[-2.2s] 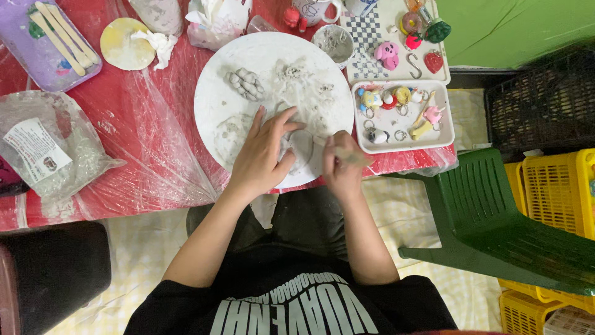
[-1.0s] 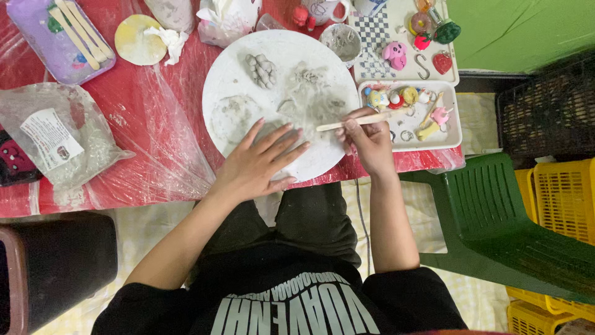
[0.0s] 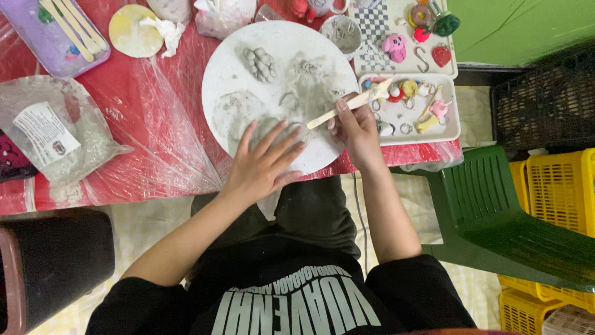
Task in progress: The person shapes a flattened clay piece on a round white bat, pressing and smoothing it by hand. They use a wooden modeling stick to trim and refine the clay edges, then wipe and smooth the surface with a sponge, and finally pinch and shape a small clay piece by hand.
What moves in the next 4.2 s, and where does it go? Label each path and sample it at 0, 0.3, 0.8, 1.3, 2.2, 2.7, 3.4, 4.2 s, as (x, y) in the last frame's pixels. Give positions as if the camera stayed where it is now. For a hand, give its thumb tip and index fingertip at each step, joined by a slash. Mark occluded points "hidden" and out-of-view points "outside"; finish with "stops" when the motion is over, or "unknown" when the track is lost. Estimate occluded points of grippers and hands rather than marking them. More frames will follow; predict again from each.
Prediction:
wooden modeling stick: (350, 105) (356, 103) (336, 118) (322, 128) (320, 79) (320, 82) (319, 86) (319, 86)
round yellow sponge: (136, 31) (136, 31) (136, 31) (136, 31) (136, 31) (141, 29) (174, 69) (224, 74)
left hand: (303, 176)/(304, 142) (300, 168)/(297, 132) (295, 167)/(271, 122) (299, 163)/(267, 117) (298, 169)/(291, 133) (154, 45)/(148, 39) (151, 81)/(155, 67) (231, 85)/(229, 70)
right hand: (344, 102)/(341, 106) (349, 100)/(346, 104) (325, 122)/(322, 126) (312, 134)/(311, 133) (327, 103)/(334, 84) (326, 117)/(327, 108) (336, 108)/(337, 94) (233, 74)/(225, 53)

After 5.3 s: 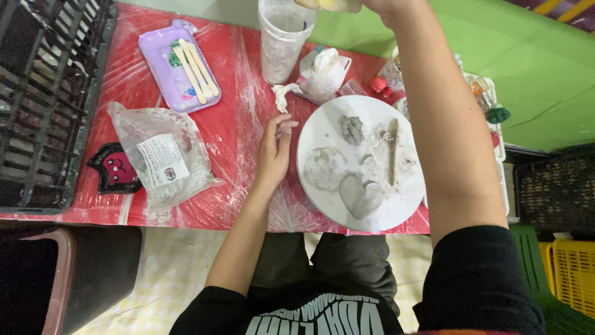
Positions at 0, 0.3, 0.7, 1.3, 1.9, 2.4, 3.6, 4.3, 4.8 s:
round yellow sponge: (360, 49) (373, 30) (367, 106) (363, 110) (414, 132) (407, 169) (398, 183) (361, 210) (366, 202)
left hand: (288, 126)/(289, 112) (280, 127)/(282, 114) (285, 141)/(277, 121) (283, 141)/(278, 121) (281, 145)/(276, 125) (274, 149)/(268, 127) (270, 151)/(265, 129) (351, 215)/(329, 168) (348, 219)/(322, 163)

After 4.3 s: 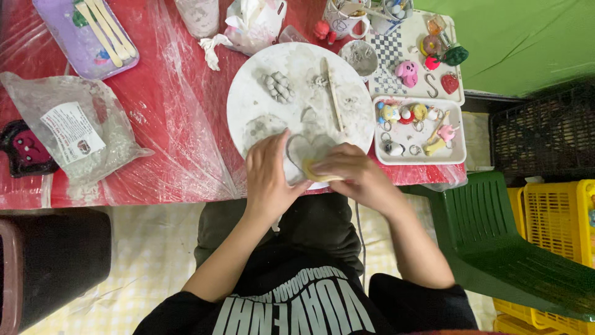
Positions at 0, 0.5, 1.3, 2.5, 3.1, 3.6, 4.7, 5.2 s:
round yellow sponge: (318, 171) (323, 162) (328, 152) (306, 163) (332, 183) (333, 164) (326, 177) (327, 175)
left hand: (316, 178)/(284, 131) (313, 183)/(276, 126) (310, 187)/(282, 129) (311, 197)/(289, 134) (317, 193)/(289, 138) (318, 193)/(287, 138) (317, 193)/(276, 137) (322, 191)/(280, 141)
right hand: (328, 180)/(314, 163) (326, 172)/(315, 159) (338, 171)/(327, 152) (327, 179)/(315, 163) (342, 190)/(333, 171) (338, 179)/(331, 160) (335, 180)/(327, 176) (332, 188)/(325, 182)

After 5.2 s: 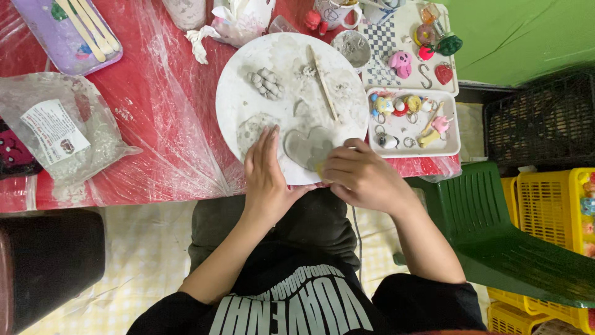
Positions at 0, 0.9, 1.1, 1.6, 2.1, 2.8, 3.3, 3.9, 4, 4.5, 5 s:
round yellow sponge: (322, 169) (310, 168) (349, 141) (356, 159) (333, 157) (347, 133) (338, 137) (293, 151) (315, 172) (333, 174) (319, 129)
left hand: (317, 185)/(273, 136) (309, 186)/(277, 137) (309, 185)/(279, 137) (311, 185)/(280, 136) (309, 186)/(279, 133) (309, 185)/(280, 134) (310, 186)/(281, 134) (309, 184)/(271, 131) (309, 185)/(273, 132) (309, 189)/(273, 132) (296, 192)/(285, 115)
right hand: (327, 183)/(320, 176) (329, 189)/(319, 179) (355, 161)/(349, 144) (356, 168)/(352, 151) (339, 167)/(330, 154) (349, 144)/(347, 125) (341, 156)/(338, 137) (306, 164)/(296, 151) (318, 174)/(308, 165) (340, 174)/(329, 166) (328, 146)/(322, 133)

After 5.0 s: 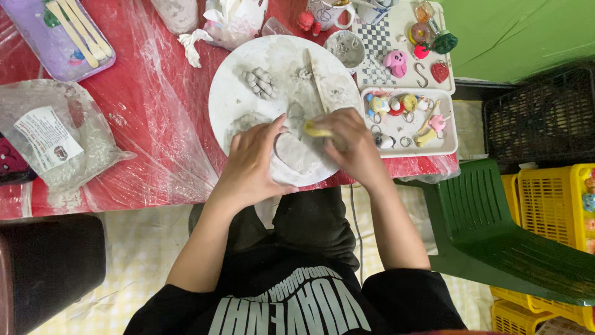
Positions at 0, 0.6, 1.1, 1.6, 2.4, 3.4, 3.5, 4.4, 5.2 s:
round yellow sponge: (316, 129) (325, 178) (321, 180) (336, 168) (313, 144) (325, 130) (319, 147) (337, 139) (345, 179)
left hand: (293, 194)/(281, 117) (295, 194)/(281, 117) (295, 194)/(281, 118) (293, 195)/(279, 118) (291, 195)/(279, 119) (290, 193)/(269, 111) (291, 192)/(269, 112) (289, 190)/(267, 112) (320, 198)/(290, 133)
right hand: (325, 146)/(318, 134) (333, 178)/(323, 166) (325, 180)/(313, 169) (346, 173)/(336, 164) (322, 166)/(314, 150) (334, 144)/(325, 130) (328, 160)/(319, 148) (338, 148)/(335, 131) (338, 183)/(338, 167)

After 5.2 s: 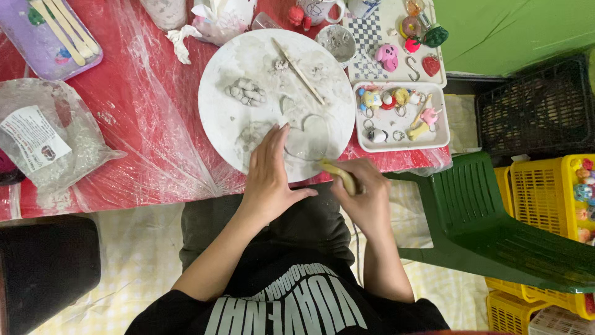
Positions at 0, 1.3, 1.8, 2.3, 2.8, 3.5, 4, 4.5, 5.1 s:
round yellow sponge: (339, 174) (317, 157) (347, 149) (358, 130) (366, 117) (310, 115) (309, 113) (339, 116) (345, 147)
left hand: (315, 194)/(283, 129) (224, 145)/(181, 129) (253, 163)/(213, 149) (246, 159)/(207, 146) (219, 129)/(187, 106) (218, 115)/(180, 86) (218, 114)/(179, 86) (217, 114)/(179, 87) (213, 115)/(173, 86)
right hand: (333, 179)/(332, 162) (323, 178)/(317, 159) (341, 173)/(337, 156) (360, 154)/(352, 141) (363, 129)/(352, 118) (317, 121)/(306, 123) (314, 121)/(304, 122) (337, 124)/(325, 112) (348, 147)/(351, 131)

